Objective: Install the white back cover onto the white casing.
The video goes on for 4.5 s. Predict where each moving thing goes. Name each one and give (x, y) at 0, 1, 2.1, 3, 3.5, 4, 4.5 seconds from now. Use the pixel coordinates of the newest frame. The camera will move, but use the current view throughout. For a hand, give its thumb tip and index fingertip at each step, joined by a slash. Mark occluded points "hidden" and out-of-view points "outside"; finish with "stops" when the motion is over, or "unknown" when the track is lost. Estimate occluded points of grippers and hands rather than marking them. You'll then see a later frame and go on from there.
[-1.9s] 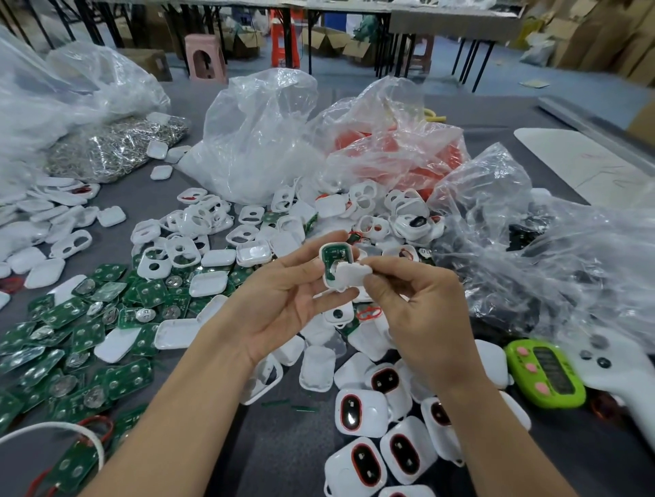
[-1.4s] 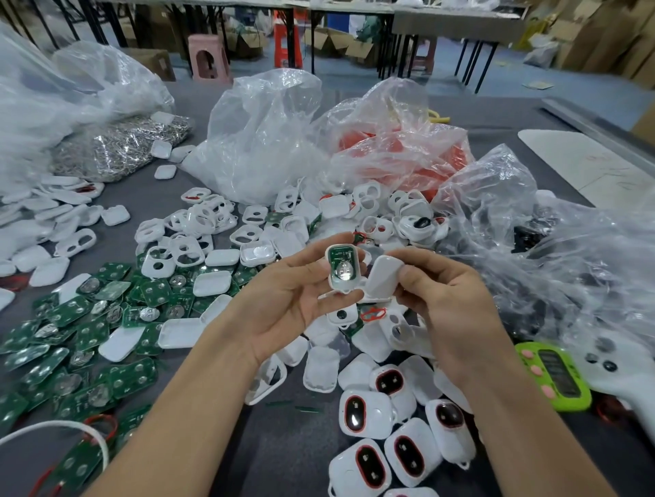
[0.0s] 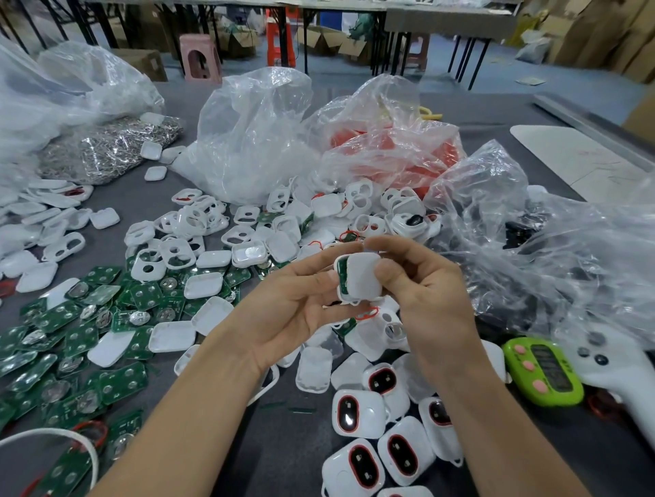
white casing with green circuit board: (348, 279) (357, 284) (360, 278) (362, 272) (360, 259) (363, 274) (363, 276)
left hand: (346, 277)/(367, 252) (357, 270)/(371, 256) (353, 266)/(358, 246) (356, 277)/(339, 298) (359, 290)/(350, 290) (363, 273)/(369, 260) (364, 279)/(365, 261)
right hand: (376, 264)/(366, 247) (362, 265)/(360, 268) (363, 268)/(365, 264) (362, 284)/(359, 280) (355, 278)/(341, 266) (364, 283)/(356, 285) (369, 281)/(366, 264)

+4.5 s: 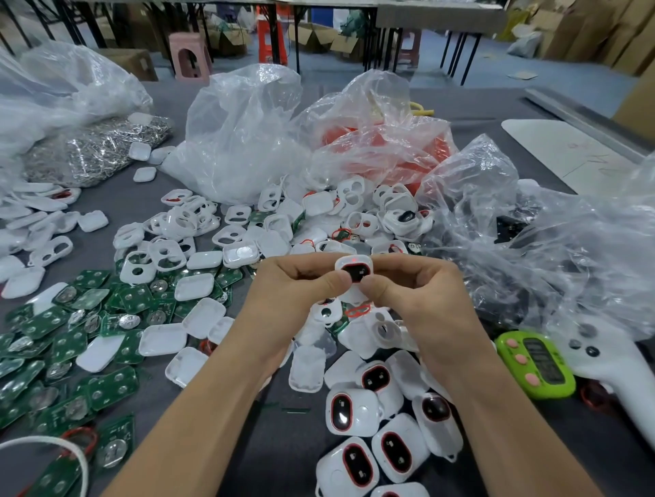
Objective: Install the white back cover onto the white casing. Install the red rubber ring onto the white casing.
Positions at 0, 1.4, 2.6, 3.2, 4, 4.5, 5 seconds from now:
white casing with green circuit board: (354, 275) (348, 281) (358, 280) (389, 416) stops
white casing with oval opening: hidden hidden hidden hidden hidden (246, 259) (336, 269)
left hand: (355, 278)/(356, 260) (351, 284)/(355, 268) (354, 278)/(361, 262) (292, 250)/(303, 248) (235, 276)/(256, 254) (236, 260)/(241, 247) (336, 277)/(339, 265)
right hand: (360, 280)/(357, 263) (350, 297)/(341, 276) (353, 297)/(351, 282) (412, 349)/(412, 346) (327, 239)/(309, 213) (288, 197)/(286, 197) (368, 255)/(352, 238)

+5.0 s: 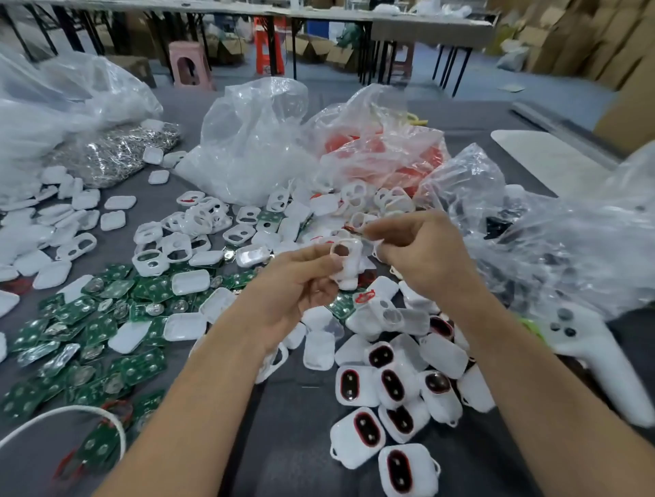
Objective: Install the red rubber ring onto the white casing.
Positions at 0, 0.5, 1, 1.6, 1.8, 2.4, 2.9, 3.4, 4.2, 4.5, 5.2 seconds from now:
white casing with oval opening: (346, 258) (330, 258) (377, 276) (367, 282) (364, 281) (367, 278) (366, 279) (366, 279) (367, 293) (368, 293) (366, 268)
red rubber ring: hidden (363, 278) (378, 273) (372, 275) (371, 274) (369, 274) (369, 274) (368, 275) (367, 278) (368, 281) (364, 266)
left hand: (347, 265)/(349, 255) (334, 267)/(337, 261) (379, 276)/(387, 256) (371, 275)/(376, 281) (362, 278)/(370, 286) (366, 281)/(374, 260) (372, 281)/(364, 261) (371, 283)/(362, 262) (372, 288)/(377, 272) (369, 288)/(372, 271) (384, 271)/(385, 238)
right hand: (373, 248)/(360, 231) (367, 272)/(365, 278) (385, 259)/(381, 268) (381, 269)/(378, 268) (376, 280)/(375, 273) (371, 275)/(370, 269) (371, 275)/(374, 277) (372, 278)/(378, 277) (365, 286)/(372, 265) (361, 282)/(368, 277) (376, 264)/(362, 258)

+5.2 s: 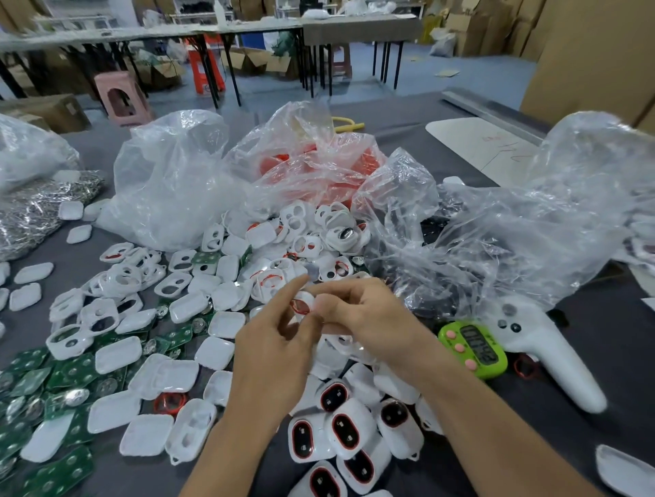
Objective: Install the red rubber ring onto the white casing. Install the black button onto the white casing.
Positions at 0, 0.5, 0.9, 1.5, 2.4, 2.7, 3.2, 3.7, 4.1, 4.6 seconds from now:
white casing with oval opening: (303, 306) (283, 302) (297, 312) (289, 325) (303, 305) (298, 296) (295, 296) (310, 301) (310, 304) (313, 305)
red rubber ring: (301, 305) (278, 293) hidden hidden hidden (299, 295) (297, 295) (303, 302) (314, 301) hidden
black oval button: hidden hidden hidden (429, 204) (306, 304) (315, 304) (320, 299) (317, 304) (315, 309) (310, 307)
left hand: (323, 306)/(315, 274) (278, 304)/(269, 282) (287, 314)/(297, 292) (278, 309)/(284, 306) (309, 323)/(304, 287) (296, 311)/(291, 293) (303, 310)/(282, 278) (313, 319)/(260, 268) (315, 324)/(305, 286) (303, 327)/(312, 296)
right hand: (314, 300)/(300, 294) (441, 234)/(439, 238) (442, 256)/(437, 265) (429, 190)/(419, 193) (307, 309)/(309, 295) (318, 303)/(319, 297) (326, 300)/(316, 284) (319, 304)/(323, 289) (314, 309)/(316, 298) (305, 303)/(320, 298)

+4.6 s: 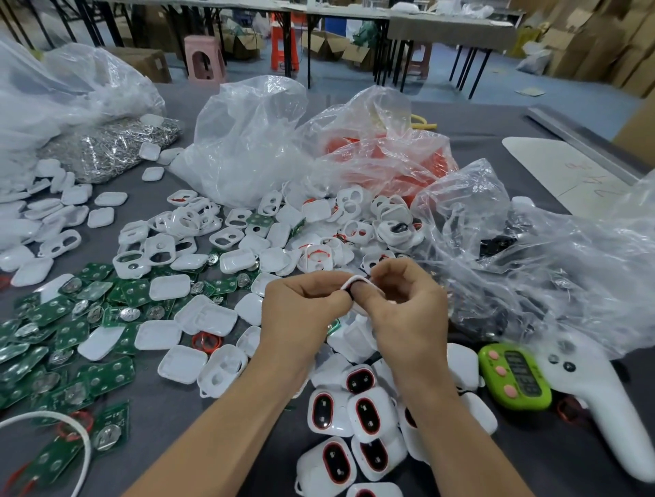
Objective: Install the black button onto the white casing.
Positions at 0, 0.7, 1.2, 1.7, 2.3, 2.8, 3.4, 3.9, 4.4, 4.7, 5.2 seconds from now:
white casing with oval opening: (359, 286) (361, 290) (300, 249) (303, 253) (298, 259) (327, 274) (341, 285) (342, 289) stops
black oval button: (355, 287) (357, 279) (294, 244) (298, 246) (293, 252) (322, 266) (343, 276) stops
left hand: (345, 304)/(360, 276) (368, 286)/(380, 269) (284, 241)/(312, 231) (290, 245)/(315, 233) (294, 249)/(316, 238) (325, 266)/(344, 253) (334, 264)/(359, 261) (338, 268)/(363, 268) stops
right hand: (350, 281)/(367, 280) (354, 283)/(359, 274) (393, 272)/(381, 271) (397, 249)/(390, 249) (381, 245)/(378, 258) (361, 279)/(365, 278) (351, 295)/(353, 285) (342, 293)/(338, 290) (342, 297)/(341, 290) (339, 296)/(344, 292) (346, 296)/(343, 296)

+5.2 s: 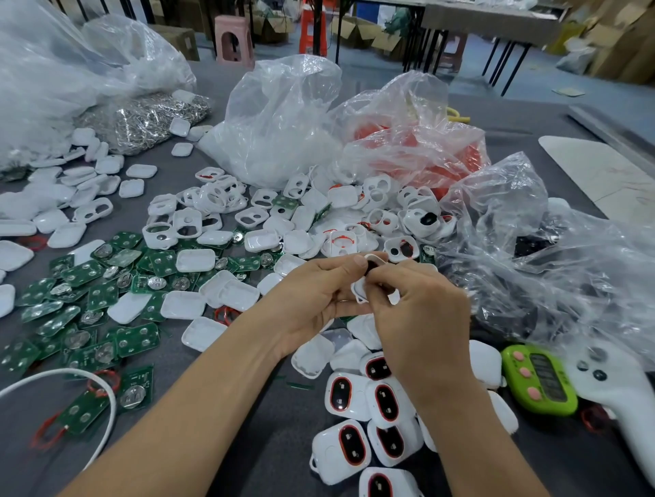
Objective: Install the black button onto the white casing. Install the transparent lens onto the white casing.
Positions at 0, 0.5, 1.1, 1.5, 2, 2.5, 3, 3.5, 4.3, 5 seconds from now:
white casing with oval opening: (365, 279) (366, 269) (372, 272) (372, 271) (280, 221) (225, 205) (243, 211) (247, 213) (334, 254) (339, 251)
black oval button: (370, 267) (368, 260) (374, 263) (373, 262) (277, 215) (220, 198) (238, 204) (242, 206) hidden hidden
left hand: (368, 257)/(389, 259) (354, 247)/(382, 246) (364, 255)/(389, 246) (361, 254)/(388, 254) (269, 213)/(295, 209) (213, 196)/(234, 188) (228, 201)/(249, 193) (237, 202)/(253, 193) (330, 242)/(346, 230) (337, 252)/(353, 229)
right hand: (371, 283)/(368, 283) (392, 263)/(390, 248) (369, 271)/(365, 251) (380, 266)/(371, 252) (366, 245)/(355, 230) (313, 251)/(291, 233) (344, 246)/(335, 226) (315, 243)/(296, 228) (350, 261)/(335, 237) (359, 259)/(345, 236)

